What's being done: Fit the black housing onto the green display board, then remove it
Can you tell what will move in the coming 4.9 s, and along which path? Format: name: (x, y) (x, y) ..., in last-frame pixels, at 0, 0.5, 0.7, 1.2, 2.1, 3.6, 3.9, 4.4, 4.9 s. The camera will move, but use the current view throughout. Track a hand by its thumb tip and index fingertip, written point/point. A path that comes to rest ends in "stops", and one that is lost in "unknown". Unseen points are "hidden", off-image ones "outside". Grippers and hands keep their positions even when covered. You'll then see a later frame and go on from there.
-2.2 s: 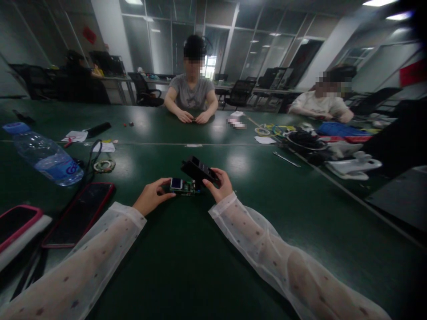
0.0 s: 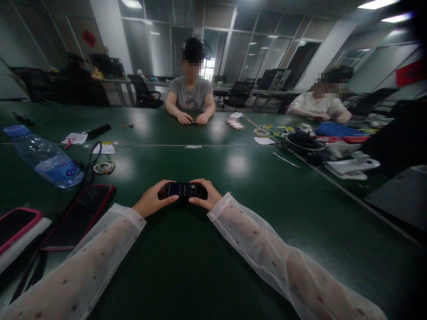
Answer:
black plastic housing: (185, 190) (186, 189) (186, 191) (186, 190) (186, 189) (186, 187) (186, 187) (186, 187) (197, 171)
right hand: (190, 200)/(192, 183) (190, 200)/(190, 185) (190, 200)/(191, 185) (191, 200)/(191, 185) (191, 198)/(192, 183) (191, 197)/(193, 181) (192, 198)/(193, 182) (192, 197)/(194, 180) (201, 182)/(208, 171)

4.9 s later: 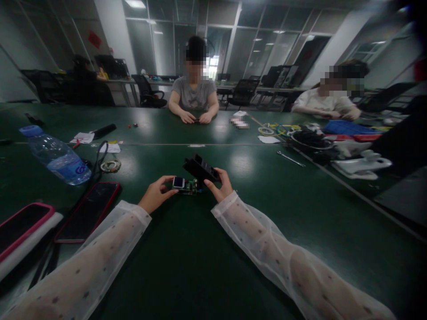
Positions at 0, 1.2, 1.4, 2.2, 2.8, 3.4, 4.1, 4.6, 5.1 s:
black plastic housing: (202, 171) (195, 174) (193, 177) (189, 186) stops
left hand: (177, 191)/(177, 178) (178, 195)/(176, 178) (178, 195)/(176, 179) (180, 198)/(175, 173) stops
right hand: (205, 181)/(212, 170) (201, 186)/(208, 172) (200, 187)/(206, 173) (195, 197)/(197, 181) stops

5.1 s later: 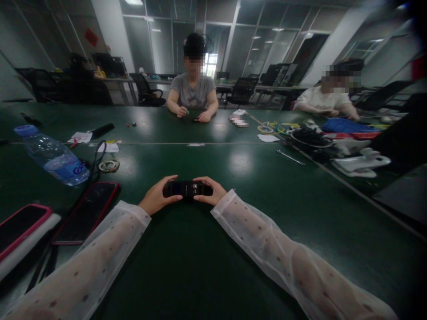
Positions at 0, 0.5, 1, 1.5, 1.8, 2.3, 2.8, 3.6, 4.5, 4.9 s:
black plastic housing: (189, 188) (189, 186) (189, 185) (190, 184) (191, 184) (207, 167) (203, 168) (190, 182) (188, 186) (188, 186)
right hand: (196, 199)/(195, 181) (195, 196)/(196, 179) (196, 194)/(197, 180) (195, 196)/(198, 176) (197, 195)/(199, 178) (209, 176)/(218, 167) (207, 179)/(214, 168) (198, 191)/(200, 173) (197, 196)/(196, 180) (198, 197)/(197, 180)

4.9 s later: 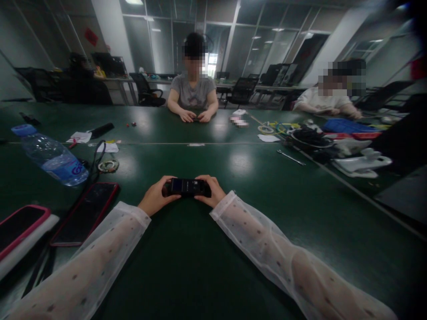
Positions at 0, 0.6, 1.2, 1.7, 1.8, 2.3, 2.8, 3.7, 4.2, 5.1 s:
left hand: (179, 197)/(177, 179) (179, 191)/(177, 179) (179, 193)/(178, 181) (179, 193)/(178, 181) (179, 194)/(178, 181) (181, 196)/(179, 182) (181, 196)/(179, 182) (174, 184)/(177, 180) (175, 185)/(178, 182) (178, 196)/(178, 180)

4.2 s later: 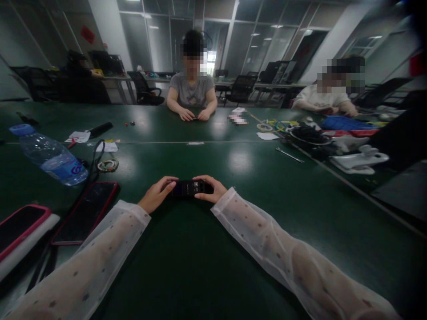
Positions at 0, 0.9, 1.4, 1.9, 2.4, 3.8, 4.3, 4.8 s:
black plastic housing: (190, 188) (190, 185) (190, 183) (194, 181) (215, 163) (188, 185) (186, 186) (186, 190)
left hand: (174, 183)/(178, 180) (178, 194)/(178, 178) (179, 192)/(177, 179) (179, 194)/(175, 176) (178, 194)/(176, 178) (178, 197)/(175, 174) (178, 195)/(175, 179) (179, 201)/(175, 183)
right hand: (196, 198)/(194, 180) (196, 195)/(197, 179) (195, 191)/(197, 176) (197, 190)/(201, 175) (217, 171)/(226, 164) (195, 194)/(197, 177) (195, 197)/(195, 178) (195, 202)/(197, 180)

